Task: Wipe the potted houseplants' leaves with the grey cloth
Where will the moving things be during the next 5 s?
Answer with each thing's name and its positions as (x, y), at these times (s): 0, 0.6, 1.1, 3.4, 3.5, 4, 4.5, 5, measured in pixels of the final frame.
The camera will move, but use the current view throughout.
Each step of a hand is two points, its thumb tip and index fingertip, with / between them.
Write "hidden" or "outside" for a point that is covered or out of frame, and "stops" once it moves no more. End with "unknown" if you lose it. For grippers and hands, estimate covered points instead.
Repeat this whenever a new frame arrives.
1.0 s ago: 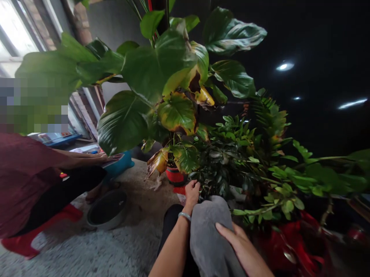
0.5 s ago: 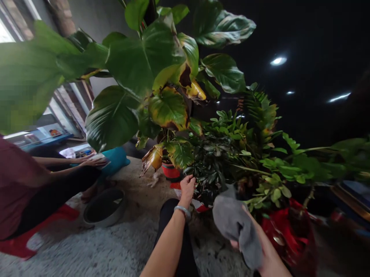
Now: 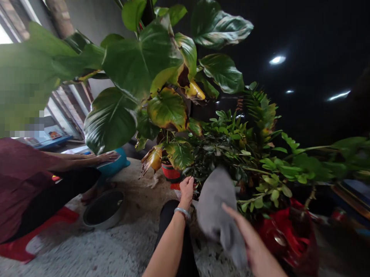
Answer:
grey cloth: (220, 212) (221, 210) (203, 193) hidden (224, 162) (222, 169) (215, 165) (212, 169)
right hand: (220, 202)/(219, 209) (222, 193)/(222, 197) (202, 186)/(199, 188) (251, 189)/(253, 190) (252, 190)/(253, 190) (256, 192)/(257, 191) (251, 196)/(255, 197) (252, 195)/(256, 196)

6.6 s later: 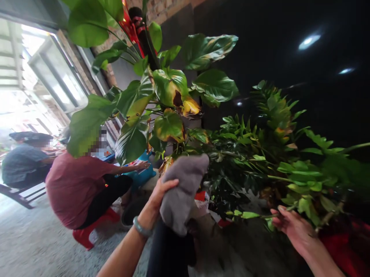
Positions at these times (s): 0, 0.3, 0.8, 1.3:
grey cloth: (182, 189) (210, 204) (206, 171) (212, 164)
left hand: (181, 183)/(181, 175) (208, 197)/(207, 190) (204, 177)/(201, 171) (212, 170)/(208, 164)
right hand: (274, 210)/(280, 209) (269, 204)/(270, 200) (273, 202)/(271, 198) (271, 201)/(271, 198)

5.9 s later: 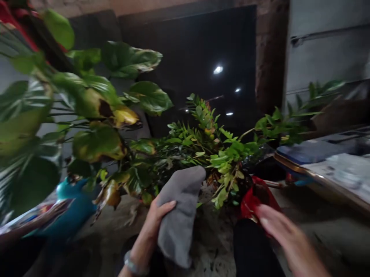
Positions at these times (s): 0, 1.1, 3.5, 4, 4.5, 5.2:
grey cloth: (179, 212) (178, 182) (148, 189) (162, 184) (167, 185) (188, 185)
left hand: (180, 202)/(178, 193) (161, 191)/(159, 192) unknown
right hand: (267, 219)/(265, 210) (173, 182)/(176, 181) (147, 193)/(147, 184) (161, 189)/(162, 182) (165, 195)/(167, 189) (185, 188)/(188, 187)

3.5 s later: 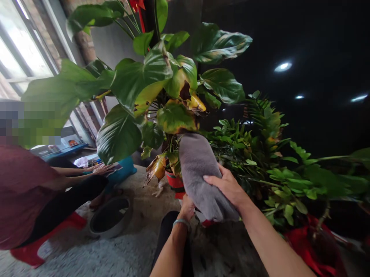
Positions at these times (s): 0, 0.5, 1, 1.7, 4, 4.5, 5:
grey cloth: (202, 177) (220, 179) (223, 181) (242, 190) (205, 204) (206, 193) (203, 176)
right hand: (204, 181)/(200, 172) (221, 184)/(218, 176) (223, 192)/(220, 185) (240, 193)/(239, 191) (204, 194)/(202, 187) (206, 187)/(206, 181) (208, 185)/(204, 174)

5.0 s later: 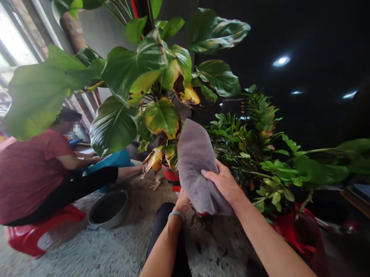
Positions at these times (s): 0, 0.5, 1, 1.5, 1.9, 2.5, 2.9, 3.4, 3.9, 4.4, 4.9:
grey cloth: (198, 168) (205, 227) (212, 217) (221, 167) (235, 201) (236, 183) (226, 218) (217, 225) (219, 216) (215, 198) (207, 180)
right hand: (202, 175)/(199, 166) (208, 224)/(203, 208) (240, 186)/(241, 181) (242, 180)/(246, 186) (242, 187)/(244, 189) (241, 190)/(241, 191) (240, 191)/(242, 193) (241, 191)/(240, 191) (242, 191)/(241, 192) (241, 191)/(240, 191) (238, 190)/(238, 190)

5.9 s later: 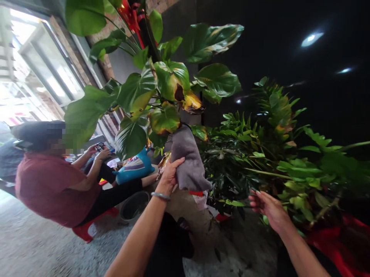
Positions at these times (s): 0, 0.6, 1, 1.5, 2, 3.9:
grey cloth: (187, 160) (187, 163) (194, 190) (205, 208) (216, 226) (199, 217)
left hand: (188, 161)/(184, 155) (186, 162)/(183, 155) (193, 181)/(193, 174) (204, 197)/(203, 186) (213, 213)/(217, 203) (198, 205)/(200, 195)

